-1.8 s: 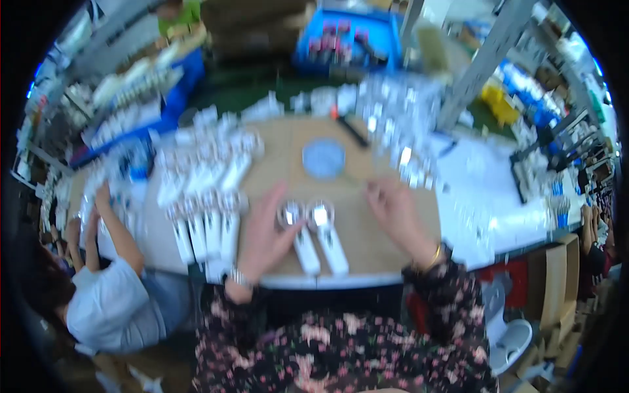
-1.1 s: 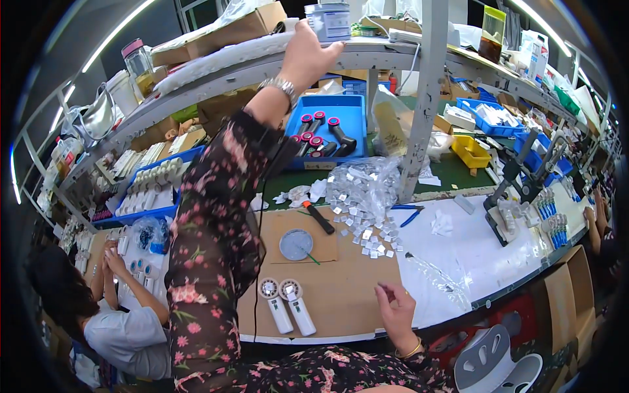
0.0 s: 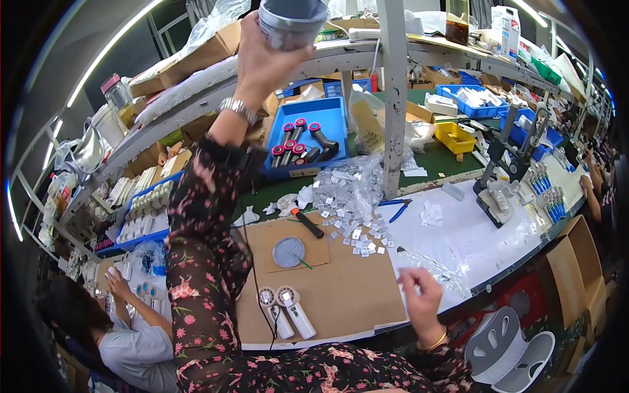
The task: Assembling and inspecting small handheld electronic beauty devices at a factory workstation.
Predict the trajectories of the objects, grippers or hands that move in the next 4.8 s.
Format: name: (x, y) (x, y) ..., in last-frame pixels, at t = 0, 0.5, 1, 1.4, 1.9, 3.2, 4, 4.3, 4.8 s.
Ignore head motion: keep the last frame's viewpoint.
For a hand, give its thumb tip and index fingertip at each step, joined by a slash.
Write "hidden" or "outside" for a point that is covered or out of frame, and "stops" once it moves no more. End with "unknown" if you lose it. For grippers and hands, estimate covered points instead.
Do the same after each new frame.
white jar of gray paste: (292, 22) (267, 210) (258, 243) (252, 245) (242, 247) hidden (258, 250) (254, 246) (248, 254)
thin gray stirring rod: hidden (301, 202) (280, 236) (273, 242) (251, 238) (256, 243) (282, 252) (279, 246) (273, 246)
left hand: (312, 52)/(265, 19) (258, 230)/(250, 187) (248, 261)/(245, 222) (245, 266)/(243, 225) (241, 269)/(235, 226) unknown
right hand: (404, 275)/(402, 272) (345, 214)/(341, 198) (301, 242)/(302, 234) (301, 247)/(300, 242) (276, 250)/(273, 244) (279, 263)/(276, 258) (301, 251)/(296, 247) (294, 242)/(291, 240) (289, 252)/(277, 250)

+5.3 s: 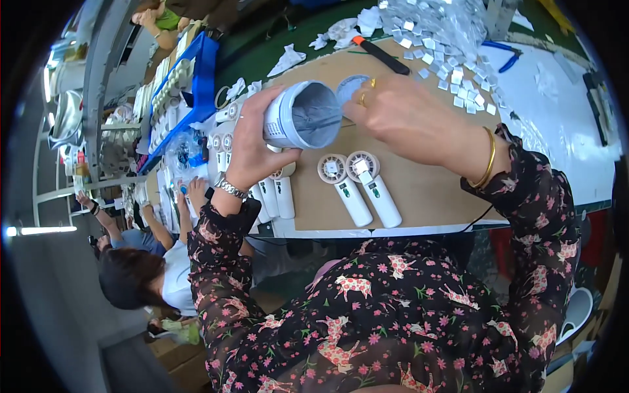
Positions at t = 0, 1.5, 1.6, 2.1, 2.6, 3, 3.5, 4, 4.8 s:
white jar of gray paste: (301, 116) (301, 113) (304, 112) (302, 111) (300, 110) (299, 109) (306, 102) (309, 93) (312, 86)
thin gray stirring rod: (326, 107) (319, 99) (321, 104) (329, 114) (333, 110) (336, 109) (335, 111) (341, 86) (344, 85)
right hand: (372, 118)/(363, 113) (355, 107)/(359, 107) (352, 111)/(356, 112) (360, 112)/(362, 113) (382, 113)/(379, 108) (382, 115)/(376, 109) (376, 118)/(373, 111) (373, 113)/(372, 108) (363, 94)/(362, 94)

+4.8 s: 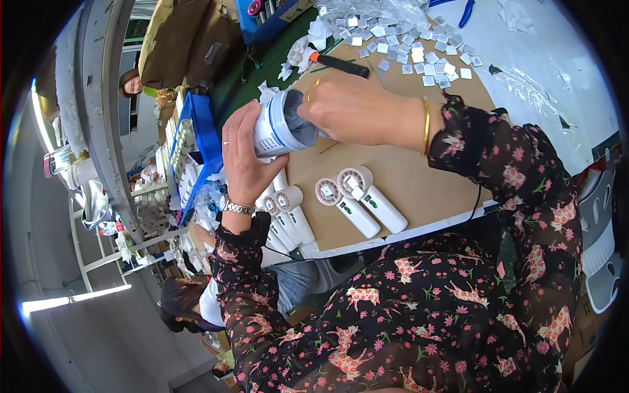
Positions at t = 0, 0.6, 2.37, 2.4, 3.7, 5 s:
thin gray stirring rod: (307, 113) (309, 112) (290, 99) (289, 98) (318, 113) (311, 123)
right hand: (328, 114)/(328, 114) (341, 107)/(342, 105) (332, 95)/(314, 89) (332, 95)/(316, 89) (341, 110)/(342, 106) (329, 115)/(331, 113)

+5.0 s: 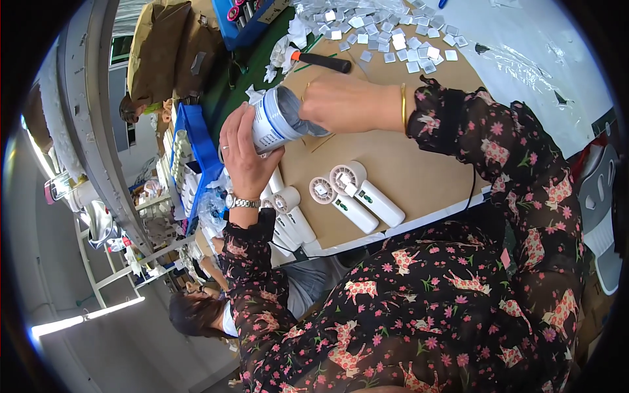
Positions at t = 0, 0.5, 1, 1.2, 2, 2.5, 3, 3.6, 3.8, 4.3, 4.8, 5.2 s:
thin gray stirring rod: (298, 123) (292, 116) (301, 109) (294, 102) (308, 114) (307, 105) (301, 107) (300, 121) (305, 126) (307, 123) (306, 116) (298, 115)
right hand: (314, 113)/(316, 111) (312, 109)/(314, 107) (331, 100)/(332, 99) (328, 96)/(329, 95) (334, 104)/(338, 103) (333, 96)/(341, 93) (331, 101)/(335, 99) (318, 116)/(326, 115) (322, 122)/(331, 120) (343, 114)/(345, 113) (338, 109)/(346, 107) (327, 108)/(336, 107)

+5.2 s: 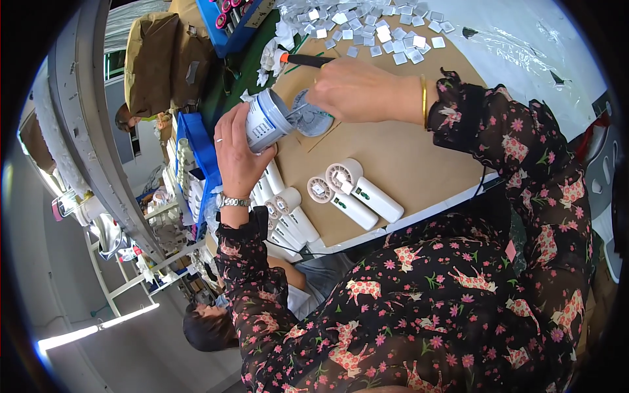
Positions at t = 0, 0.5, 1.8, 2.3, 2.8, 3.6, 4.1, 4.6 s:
thin gray stirring rod: (296, 111) (299, 113) (303, 96) (309, 106) (283, 108) (289, 107) (283, 99) (289, 104)
right hand: (325, 102)/(333, 100) (328, 99)/(333, 99) (341, 90)/(347, 87) (343, 91)/(348, 90) (298, 101)/(304, 100) (306, 97)/(312, 97) (308, 88)/(314, 88) (313, 94)/(320, 93)

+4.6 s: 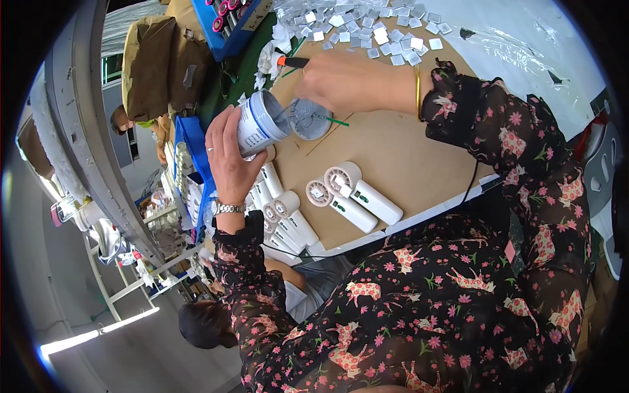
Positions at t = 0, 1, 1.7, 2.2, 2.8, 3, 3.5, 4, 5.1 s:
white jar of gray paste: (262, 122) (265, 127) (252, 129) (252, 131) (253, 132) (250, 131) (255, 132) (262, 130) (259, 134)
thin gray stirring rod: (287, 108) hidden (274, 110) (270, 114) (267, 110) (272, 107) (291, 114) (300, 117) (294, 116)
left hand: (259, 148)/(242, 109) (265, 155)/(243, 113) (257, 153)/(235, 113) (255, 156)/(230, 117) (257, 155)/(225, 122) (256, 154)/(224, 124) (258, 153)/(234, 128) (262, 155)/(244, 122) unknown
right hand: (311, 98)/(318, 96) (306, 111)/(312, 107) (295, 98)/(296, 96) (299, 103)/(304, 99) (296, 101)/(304, 103) (301, 98)/(310, 101) (324, 103)/(333, 106) (329, 111)/(335, 108) (330, 114)/(325, 106)

